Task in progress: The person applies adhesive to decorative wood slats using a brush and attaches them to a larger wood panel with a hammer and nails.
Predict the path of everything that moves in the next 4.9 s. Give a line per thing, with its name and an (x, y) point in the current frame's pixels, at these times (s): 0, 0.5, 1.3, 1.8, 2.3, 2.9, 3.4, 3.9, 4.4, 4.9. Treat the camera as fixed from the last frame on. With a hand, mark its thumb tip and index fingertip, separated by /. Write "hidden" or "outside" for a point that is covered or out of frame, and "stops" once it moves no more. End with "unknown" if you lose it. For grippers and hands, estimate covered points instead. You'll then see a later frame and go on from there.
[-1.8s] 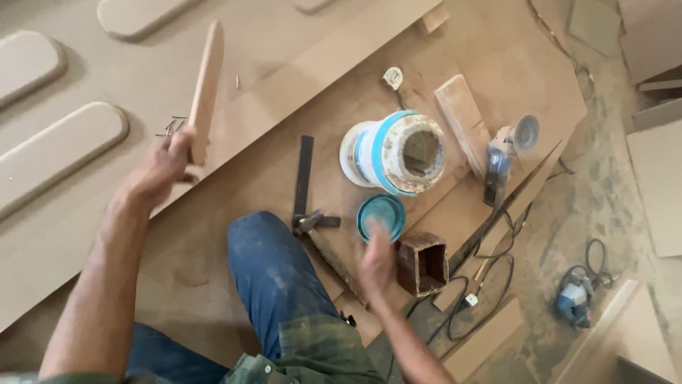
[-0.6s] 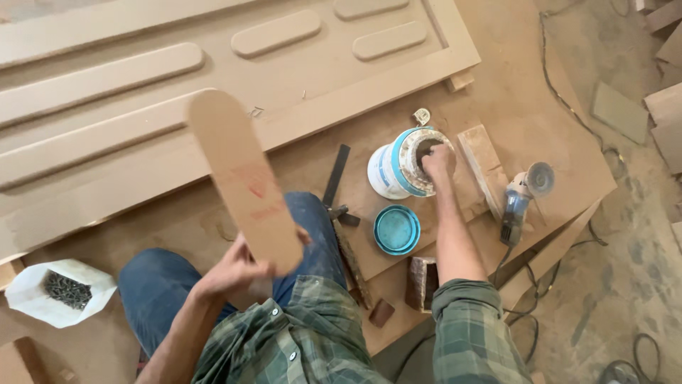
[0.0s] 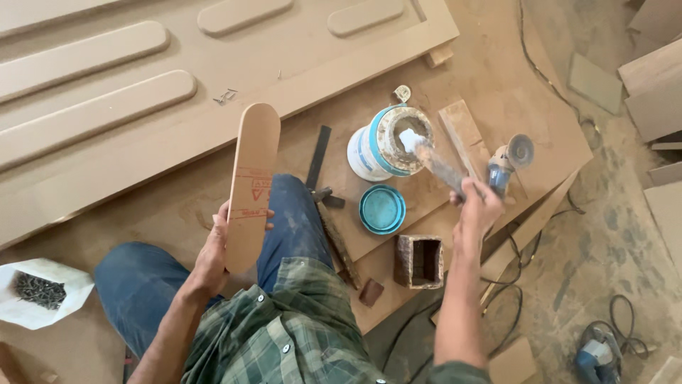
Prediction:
short rounded wooden slat: (252, 188) (237, 166) (187, 119) (215, 163) (206, 186) (221, 187) (221, 168) (223, 162) (210, 162) (210, 167)
wooden glue brush: (442, 171) (416, 179) (264, 189) (273, 144) (283, 148) (267, 203) (267, 179) (265, 250) (270, 213) (273, 216)
left hand: (223, 213)/(250, 194) (239, 201)/(244, 158) (154, 112)/(203, 105) (185, 158)/(229, 151) (174, 176)/(222, 173) (194, 172)/(231, 170) (196, 154)/(232, 152) (202, 146)/(233, 141) (188, 143)/(221, 142) (185, 149)/(222, 140)
right hand: (465, 180)/(467, 177) (408, 211)/(413, 193) (282, 221)/(265, 200) (285, 171)/(278, 144) (290, 171)/(300, 137) (287, 213)/(277, 197) (284, 196)/(278, 179) (280, 256)/(270, 240) (283, 237)/(278, 221) (283, 239)/(283, 226)

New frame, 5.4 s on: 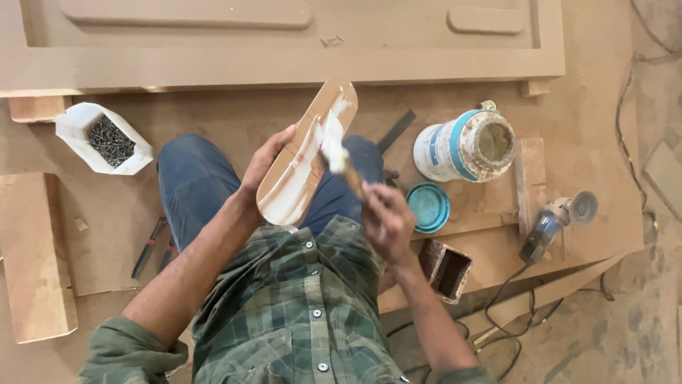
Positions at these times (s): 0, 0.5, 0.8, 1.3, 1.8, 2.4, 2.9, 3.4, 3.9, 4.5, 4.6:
short rounded wooden slat: (307, 151) (313, 152) (311, 153) (323, 166) (322, 162) (313, 170) (310, 165) (308, 157) (314, 137) (297, 142) (294, 151)
wooden glue brush: (353, 178) (364, 164) (371, 180) (364, 170) (376, 161) (385, 148) (394, 155) (377, 188) (349, 204) (447, 202) (482, 187)
left hand: (292, 126)/(322, 134) (297, 129)/(325, 130) (293, 132)/(322, 130) (310, 144)/(333, 127) (304, 142)/(333, 143) (303, 158)/(328, 139) (299, 154)/(329, 137) (297, 145)/(318, 121) (292, 116)/(317, 94) (274, 122)/(299, 104) (279, 133)/(298, 113)
right hand: (363, 196)/(362, 183) (373, 181)/(370, 165) (374, 201)/(377, 189) (365, 180)/(370, 163) (377, 189)/(379, 167) (393, 173)/(393, 149) (402, 189)/(401, 166) (374, 214)/(384, 190) (363, 209)/(349, 202) (448, 207)/(449, 196) (477, 191)/(492, 169)

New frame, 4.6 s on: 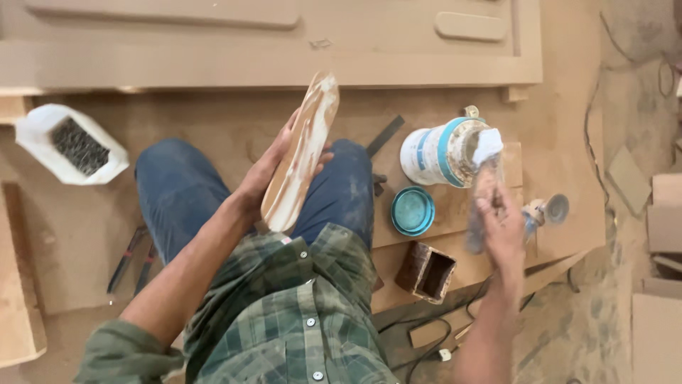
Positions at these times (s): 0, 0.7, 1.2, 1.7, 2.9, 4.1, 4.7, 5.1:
short rounded wooden slat: (300, 151) (357, 50) (395, 28) (395, 31) (377, 46) (387, 35) (386, 24) (389, 22)
left hand: (288, 133)/(304, 113) (360, 80)/(386, 47) (398, 50)/(418, 30) (394, 54)/(416, 35) (383, 51)/(400, 33) (349, 55)/(340, 4) (348, 49)/outside (350, 48)/outside
right hand: (478, 195)/(492, 175) (490, 172)/(489, 164) (433, 91)/(434, 85) (435, 53)/(440, 47) (421, 53)/(429, 52) (451, 63)/(455, 58) (448, 57)/(453, 51) (414, 165)/(416, 159)

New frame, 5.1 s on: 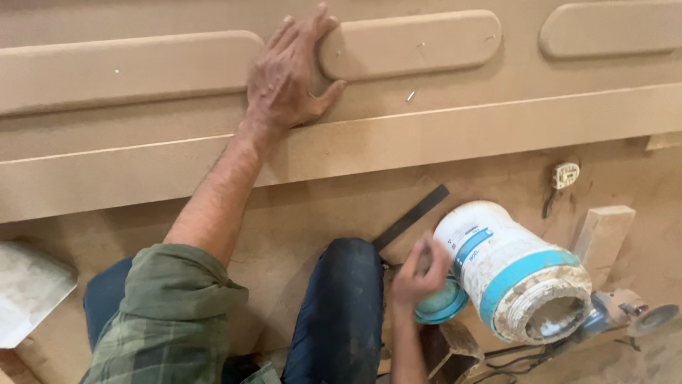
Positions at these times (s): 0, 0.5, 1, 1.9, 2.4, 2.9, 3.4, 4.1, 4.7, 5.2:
short rounded wooden slat: (409, 46) (400, 73) (411, 60) (401, 43) (398, 43) (394, 37) (387, 28) (388, 33) (388, 42) (381, 44)
ball-peen hammer: (396, 298) (398, 294) (414, 309) (415, 156) (363, 101) (425, 114) (433, 127) (425, 109) (411, 125) (476, 158)
left hand: (340, 86)/(323, 12) (354, 86)/(333, 55) (350, 95)/(335, 32) (347, 86)/(327, 22) (345, 82)/(326, 26) (342, 80)/(321, 26) (326, 85)/(309, 3) (338, 89)/(310, 23) (340, 95)/(315, 30) (340, 94)/(311, 24)
right hand: (422, 248)/(427, 240) (386, 308)/(397, 300) (411, 311)/(410, 304) (400, 182)/(415, 181) (367, 125)/(384, 113) (410, 149)/(442, 121) (418, 161)/(429, 144) (413, 144)/(420, 133) (395, 156)/(410, 149) (402, 159)/(432, 129)

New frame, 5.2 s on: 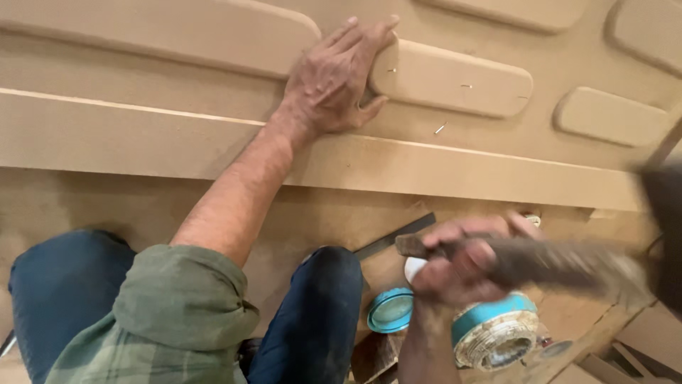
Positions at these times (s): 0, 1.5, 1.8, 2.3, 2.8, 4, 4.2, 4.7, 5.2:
short rounded wooden slat: (451, 79) (450, 97) (445, 98) (438, 102) (436, 102) (438, 101) (439, 95) (440, 89) (440, 89)
ball-peen hammer: (559, 267) (432, 164) (490, 172) (530, 99) (529, 96) (529, 99) (536, 113) (465, 187) (419, 154)
left hand: (382, 106)/(390, 28) (378, 116)/(388, 46) (381, 115)/(387, 47) (380, 108)/(390, 40) (380, 104)/(392, 35) (380, 105)/(391, 34) (379, 106)/(390, 36) (376, 106)/(385, 38) (372, 107)/(381, 39)
right hand: (447, 211)/(480, 190) (410, 187)/(424, 183) (452, 180)/(473, 181) (485, 137)/(522, 118) (487, 130)/(523, 115) (485, 129)/(531, 104) (490, 135)/(562, 104) (434, 197)/(443, 188) (398, 174)/(413, 169)

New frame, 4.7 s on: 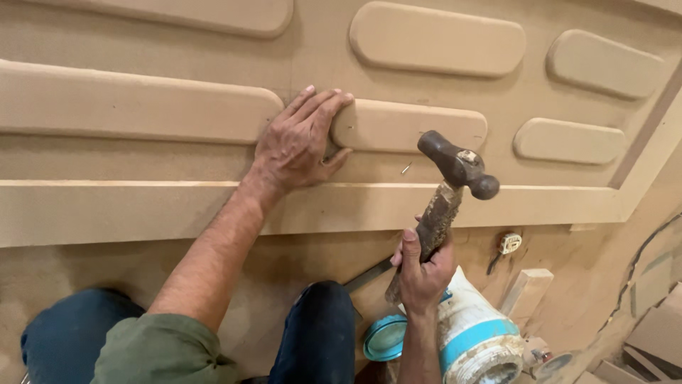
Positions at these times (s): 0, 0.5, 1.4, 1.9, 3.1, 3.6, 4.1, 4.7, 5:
ball-peen hammer: (437, 219) (391, 191) (494, 340) (383, 195) (371, 175) (373, 170) (403, 267) (388, 276) (393, 281)
left hand: (346, 150)/(346, 93) (343, 151)/(342, 94) (344, 147)/(342, 91) (347, 151)/(343, 88) (346, 143)/(345, 82) (341, 137)/(344, 81) (363, 161)/(367, 101) (444, 161)/(461, 116) (451, 162)/(459, 120)
right hand: (409, 231)/(418, 220) (373, 212)/(388, 205) (420, 303)/(432, 280) (371, 205)/(381, 205) (359, 197)/(377, 200) (358, 189)/(376, 190) (385, 277)/(394, 278) (379, 282)/(390, 286) (385, 278)/(396, 286)

